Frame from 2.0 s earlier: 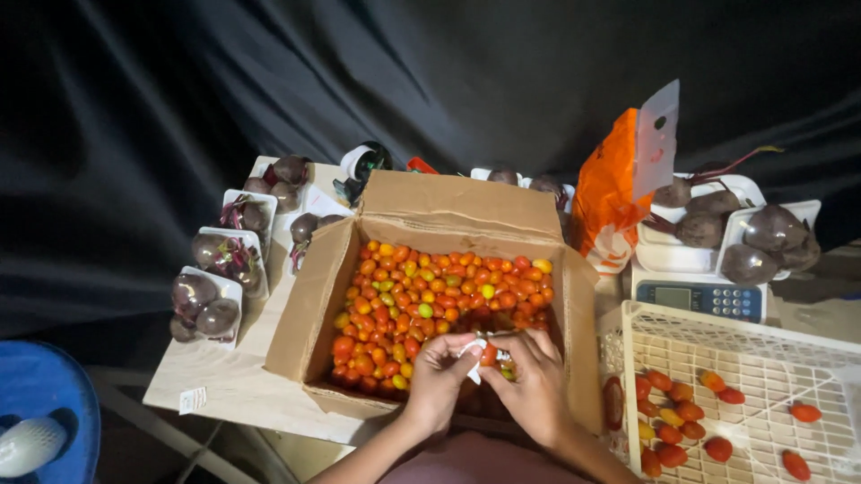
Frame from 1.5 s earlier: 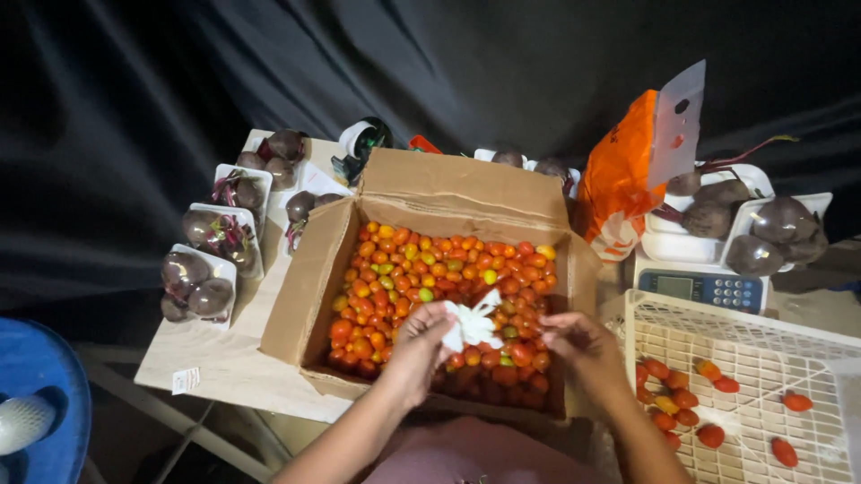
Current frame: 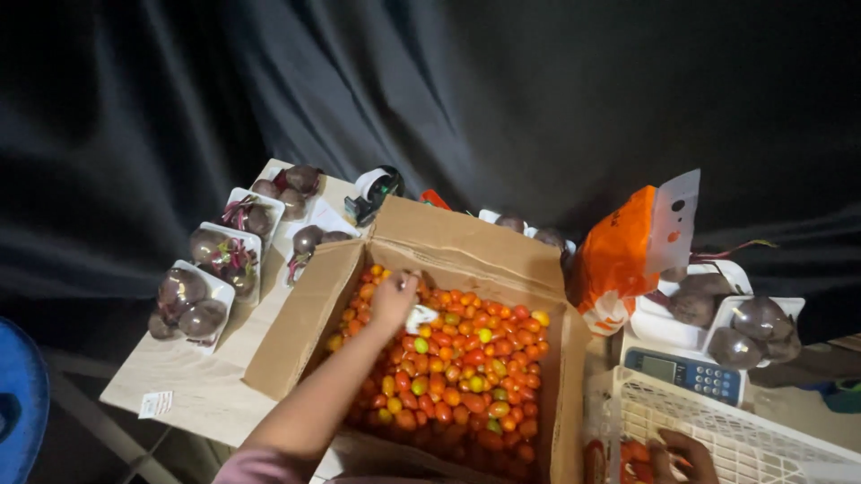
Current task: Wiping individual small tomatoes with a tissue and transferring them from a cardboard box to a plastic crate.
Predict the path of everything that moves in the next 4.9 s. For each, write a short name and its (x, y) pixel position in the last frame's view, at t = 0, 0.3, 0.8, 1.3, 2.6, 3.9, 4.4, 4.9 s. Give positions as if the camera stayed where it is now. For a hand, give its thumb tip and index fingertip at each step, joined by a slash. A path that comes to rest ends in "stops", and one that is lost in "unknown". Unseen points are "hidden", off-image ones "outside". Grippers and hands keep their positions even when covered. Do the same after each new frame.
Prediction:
crumpled white tissue: (420, 319) (478, 383) (492, 384) (494, 369) (506, 384) (516, 403) (512, 407) (520, 395)
small red-orange tomato: hidden (485, 353) (537, 357) (510, 376) hidden (497, 395) (490, 406) (493, 397)
left hand: (417, 277)/(410, 286) (476, 345)/(474, 357) (483, 378)/(488, 368) (478, 389)/(492, 353) (497, 397)/(492, 381) (502, 413)/(499, 389) (489, 402)/(491, 392) (492, 399)/(494, 378)

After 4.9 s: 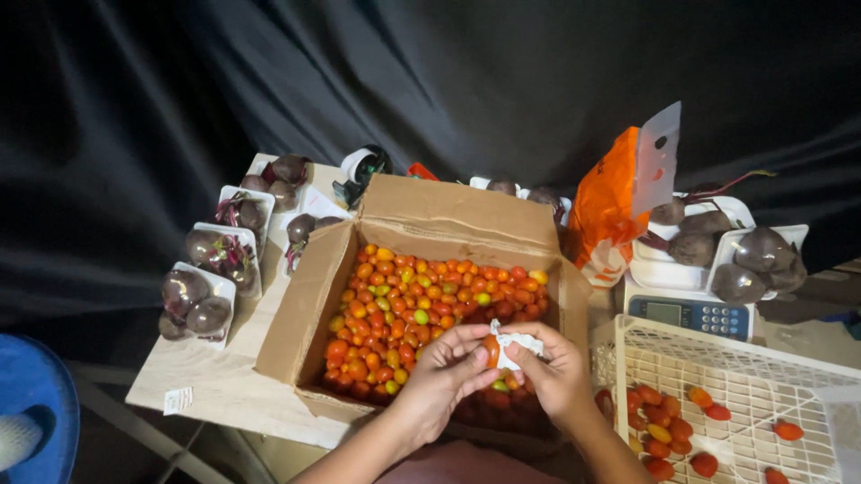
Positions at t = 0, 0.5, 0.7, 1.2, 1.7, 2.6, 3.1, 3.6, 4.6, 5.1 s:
crumpled white tissue: (515, 347) (514, 353) (517, 349) (516, 345) (521, 340) (503, 356) (692, 382) (684, 381) (490, 317) (498, 334)
small red-orange tomato: (490, 351) (491, 356) (493, 353) (495, 353) (496, 343) (497, 376) hidden hidden hidden hidden
small orange tomato: hidden hidden hidden hidden hidden hidden hidden hidden (489, 322) (494, 346)
left hand: (487, 352)/(489, 334) (488, 355)/(493, 341) (486, 353)/(495, 339) (493, 359)/(500, 346) (490, 350)/(493, 336) (493, 372)/(491, 369) (415, 287)/(410, 275) (364, 271)/(366, 263) (492, 333)/(479, 297) (493, 351)/(493, 320)
right hand: (507, 347)/(500, 337) (505, 350)/(493, 337) (511, 343)/(499, 340) (511, 338)/(499, 341) (509, 340)/(500, 327) (504, 364)/(488, 349) (663, 379)/(677, 378) (684, 392)/(687, 376) (519, 344)/(509, 316) (504, 345)/(502, 317)

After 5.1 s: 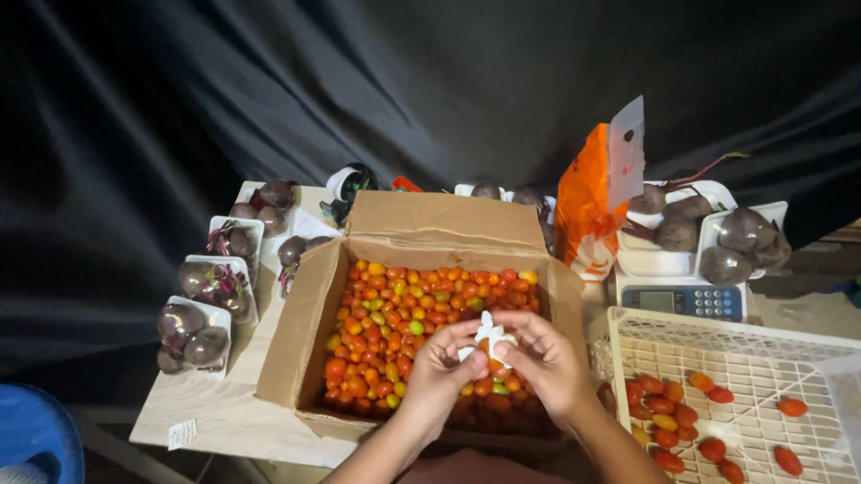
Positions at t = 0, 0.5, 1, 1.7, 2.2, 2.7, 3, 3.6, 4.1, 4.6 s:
crumpled white tissue: (490, 337) (497, 335) (499, 358) (500, 354) (506, 355) (506, 355) (509, 358) (500, 358) (511, 350) (515, 347)
left hand: (486, 354)/(484, 324) (468, 339)/(468, 329) (485, 351)/(477, 349) (496, 369)/(486, 361) (475, 353)/(474, 336) (479, 360)/(481, 328) (477, 360)/(484, 335) (477, 351)/(481, 326) (486, 364)/(485, 336) (488, 370)/(473, 330)
right hand: (496, 348)/(491, 320) (499, 348)/(500, 324) (485, 369)/(483, 338) (509, 348)/(493, 341) (495, 354)/(500, 348) (492, 356)/(488, 333) (493, 365)/(491, 321) (497, 359)/(485, 346) (495, 344)/(493, 343) (498, 339)/(496, 335)

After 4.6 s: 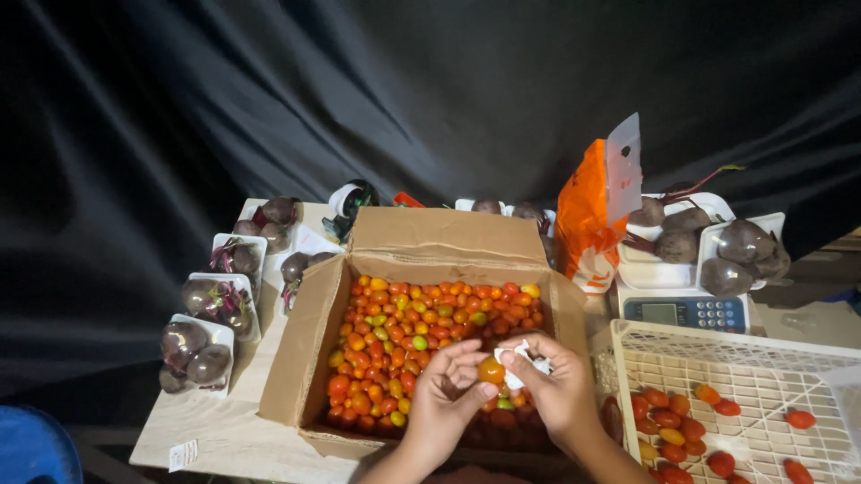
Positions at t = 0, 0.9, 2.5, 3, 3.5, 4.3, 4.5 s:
crumpled white tissue: (521, 363) (513, 380) hidden hidden hidden (481, 332) (487, 324)
small orange tomato: (491, 371) (473, 357) hidden hidden hidden hidden hidden
left hand: (494, 386)/(479, 346) (474, 366)/(478, 337) (477, 340)/(486, 332) (476, 344)/(483, 333) (467, 342)/(476, 349) (482, 338)/(492, 328) (485, 344)/(495, 328)
right hand: (504, 355)/(501, 350) (488, 377)/(488, 375) unknown

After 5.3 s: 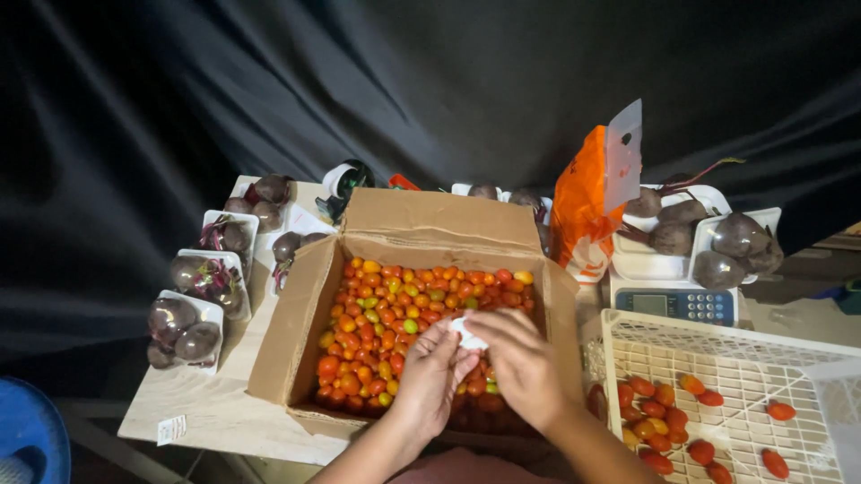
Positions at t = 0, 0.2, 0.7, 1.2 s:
left hand: (456, 327)/(464, 321) (461, 332)/(463, 310) (462, 337)/(465, 320) (469, 348)/(470, 327)

